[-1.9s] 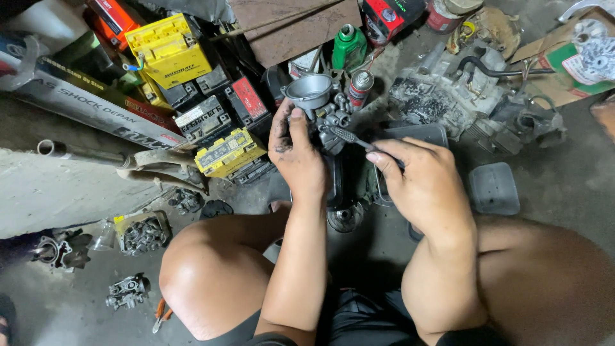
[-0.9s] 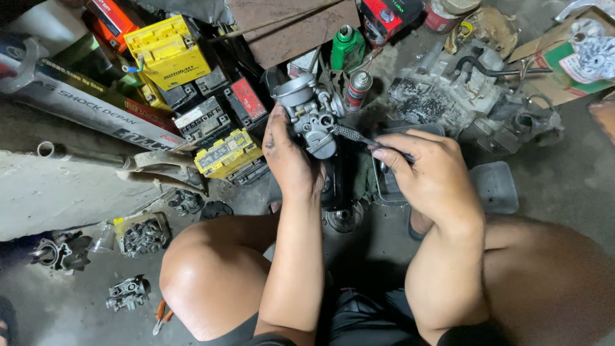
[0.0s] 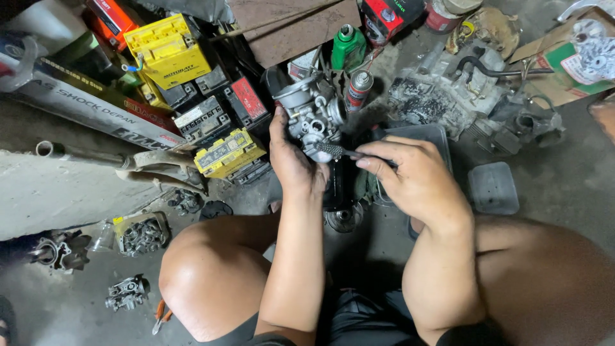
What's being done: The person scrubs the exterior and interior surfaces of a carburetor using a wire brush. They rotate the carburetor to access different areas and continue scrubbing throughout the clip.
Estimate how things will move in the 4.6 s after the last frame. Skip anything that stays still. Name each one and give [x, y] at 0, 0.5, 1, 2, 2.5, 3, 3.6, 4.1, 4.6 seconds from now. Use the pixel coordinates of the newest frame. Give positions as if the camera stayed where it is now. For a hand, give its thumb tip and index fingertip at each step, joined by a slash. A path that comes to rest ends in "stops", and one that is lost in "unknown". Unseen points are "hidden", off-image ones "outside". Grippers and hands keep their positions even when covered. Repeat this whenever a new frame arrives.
silver metal carburetor: [310, 118] [319, 116] [330, 122] [321, 118] [323, 120] [322, 128] [311, 128] [320, 120] [323, 125]
small dark-handled scrubbing brush: [354, 155] [360, 153] [369, 147] [384, 135] [380, 143] [382, 139] [376, 153] [350, 152] hidden
left hand: [281, 101]/[293, 96] [289, 91]/[310, 95] [306, 97]/[321, 102] [330, 115]/[307, 100] [312, 110]/[306, 95] [278, 104]/[317, 99] [283, 120]/[297, 100] [341, 134]/[309, 96] [340, 142]/[316, 101]
right hand: [357, 158]/[354, 151] [367, 155]/[362, 148] [377, 150]/[372, 142] [395, 137]/[387, 134] [390, 147]/[385, 142] [392, 140]/[387, 135] [386, 152]/[377, 149] [357, 156]/[359, 147] [339, 144]/[343, 153]

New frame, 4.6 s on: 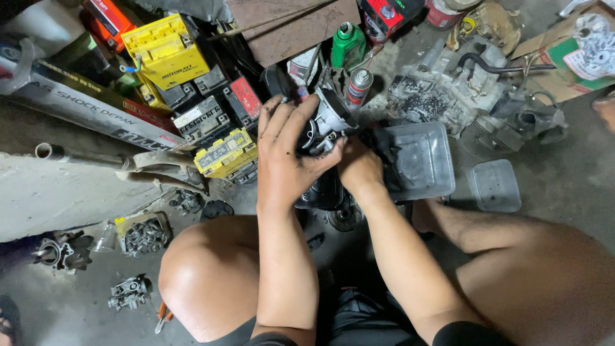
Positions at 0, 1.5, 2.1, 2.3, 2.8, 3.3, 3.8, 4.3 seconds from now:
silver metal carburetor: [325, 123] [318, 121] [316, 120] [319, 120] [327, 134] [331, 138] [327, 136] [322, 123]
small dark-handled scrubbing brush: hidden [379, 134] [383, 136] [389, 127] [379, 141] [373, 144] [380, 137] [376, 133]
left hand: [342, 140]/[317, 99] [332, 133]/[300, 94] [326, 129]/[302, 96] [328, 130]/[305, 94] [332, 144]/[321, 111] [327, 140]/[323, 112] [333, 139]/[323, 110] [328, 120]/[312, 99]
right hand: [341, 143]/[345, 151] [381, 136]/[381, 130] [389, 136]/[390, 129] [397, 127]/[397, 121] [388, 137]/[384, 128] [376, 143]/[374, 133] [387, 135]/[385, 126] [380, 134]/[378, 126]

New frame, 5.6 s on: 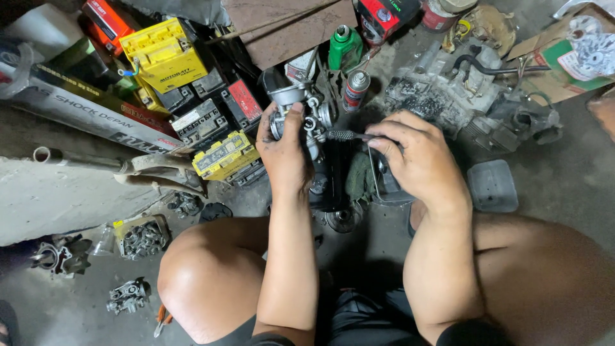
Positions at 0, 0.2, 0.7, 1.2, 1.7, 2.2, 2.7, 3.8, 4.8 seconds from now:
silver metal carburetor: [302, 117] [305, 117] [300, 109] [319, 99] [333, 77] [331, 89] [314, 94] [318, 98] [339, 114]
small dark-handled scrubbing brush: [361, 136] [353, 140] [364, 140] hidden hidden hidden [371, 98] [362, 109] [385, 98]
left hand: [296, 102]/[283, 100] [301, 104]/[287, 103] [302, 100]/[277, 92] [279, 75]/[315, 69] [275, 69]/[328, 42] [298, 76]/[324, 63] [282, 83]/[306, 72] [295, 87]/[293, 67] [322, 112]/[316, 82]
right hand: [368, 138]/[368, 132] [359, 142]/[357, 136] [372, 141]/[367, 135] [360, 142]/[360, 136] [343, 135]/[346, 129] [340, 128]/[344, 122] [381, 100]/[369, 105] [363, 105]/[360, 107] [392, 97]/[391, 99]

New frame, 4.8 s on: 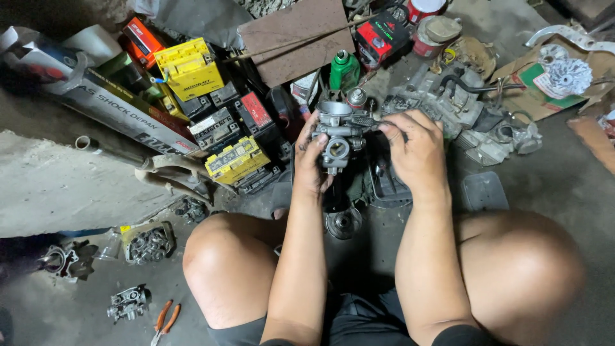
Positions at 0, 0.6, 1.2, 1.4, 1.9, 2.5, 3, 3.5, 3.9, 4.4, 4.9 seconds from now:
silver metal carburetor: [337, 137] [336, 136] [338, 135] [335, 134] [339, 125] [342, 123] [353, 124] [357, 127] [362, 133] [356, 135] [324, 122]
small dark-handled scrubbing brush: [377, 123] [379, 116] [375, 118] [380, 117] [377, 131] [373, 133] [379, 127] [389, 121] [390, 125] [409, 135] [390, 112]
left hand: [323, 135]/[317, 109] [322, 133]/[312, 110] [327, 134]/[316, 110] [325, 134]/[314, 107] [354, 140]/[323, 101] [358, 139]/[314, 95] [367, 140]/[329, 96] [373, 145]/[338, 97] [379, 150]/[359, 104] [322, 112]/[365, 130] [310, 123]/[326, 123]

